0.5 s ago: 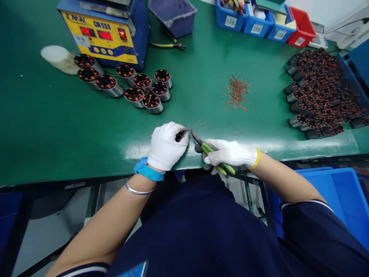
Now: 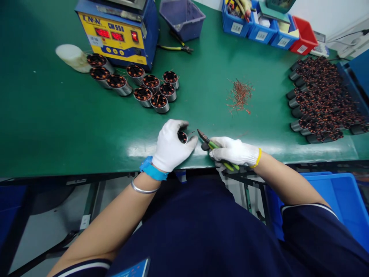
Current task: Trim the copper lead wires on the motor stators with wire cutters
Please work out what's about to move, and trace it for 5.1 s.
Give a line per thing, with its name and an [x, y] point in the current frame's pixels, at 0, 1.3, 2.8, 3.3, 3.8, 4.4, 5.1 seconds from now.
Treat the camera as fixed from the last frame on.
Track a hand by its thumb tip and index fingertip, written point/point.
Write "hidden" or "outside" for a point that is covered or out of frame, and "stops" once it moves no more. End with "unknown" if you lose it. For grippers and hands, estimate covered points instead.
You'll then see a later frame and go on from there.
green-handled wire cutters: [216, 149] [234, 138] stops
copper-wound motor stator: [182, 137] [196, 148] [200, 153] [200, 151] [199, 155] [195, 160] [189, 165]
left hand: [192, 136]/[186, 126] [193, 156]/[186, 156] [148, 137]/[154, 148] [190, 152]/[186, 151] [190, 137]/[184, 136] [188, 148]/[182, 145] [199, 163]/[194, 154]
right hand: [211, 155]/[206, 149] [201, 160]/[197, 157] [198, 163]/[205, 157] [196, 170]/[205, 133] [193, 161]/[200, 145] [190, 167]/[195, 151] [194, 158]/[192, 151]

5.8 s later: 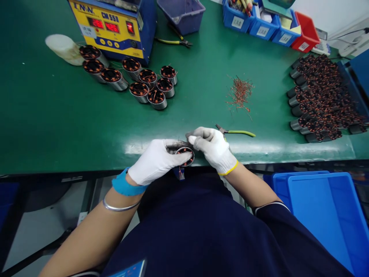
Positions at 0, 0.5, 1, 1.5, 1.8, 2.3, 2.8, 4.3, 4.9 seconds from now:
green-handled wire cutters: [232, 137] [232, 137] [232, 137] [232, 137] [232, 137] [232, 137] [232, 137] [222, 129] [216, 132]
copper-wound motor stator: [184, 156] [190, 144] [190, 145] [192, 145] [192, 145] [185, 150] [189, 152] stops
left hand: [195, 156]/[192, 152] [192, 139]/[189, 136] [161, 122]/[158, 122] [189, 137]/[174, 113] [190, 135]/[179, 116] [173, 111]/[165, 95] [197, 155]/[174, 121] [190, 141]/[183, 115] [190, 139]/[184, 115]
right hand: [191, 135]/[193, 138] [190, 166]/[196, 139] [182, 163]/[195, 136] [233, 161]/[238, 129] [222, 163]/[225, 129] [180, 161]/[189, 145] [186, 122]/[183, 126] [228, 133]/[220, 126] [226, 134]/[219, 119]

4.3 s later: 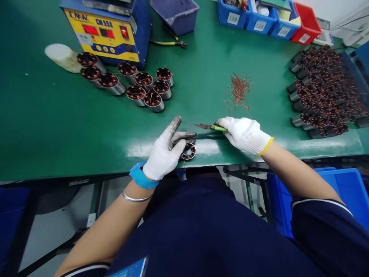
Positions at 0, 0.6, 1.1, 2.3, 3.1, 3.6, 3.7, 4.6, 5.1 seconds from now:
green-handled wire cutters: [219, 129] [214, 132] [212, 132] [203, 128] [229, 133] [241, 135] stops
copper-wound motor stator: [188, 152] [187, 152] [188, 152] [187, 152] [256, 140] [288, 135] [303, 130] [250, 146] [263, 143]
right hand: [226, 133]/[218, 126] [224, 134]/[216, 119] [220, 133]/[215, 121] [215, 119]/[216, 118] unknown

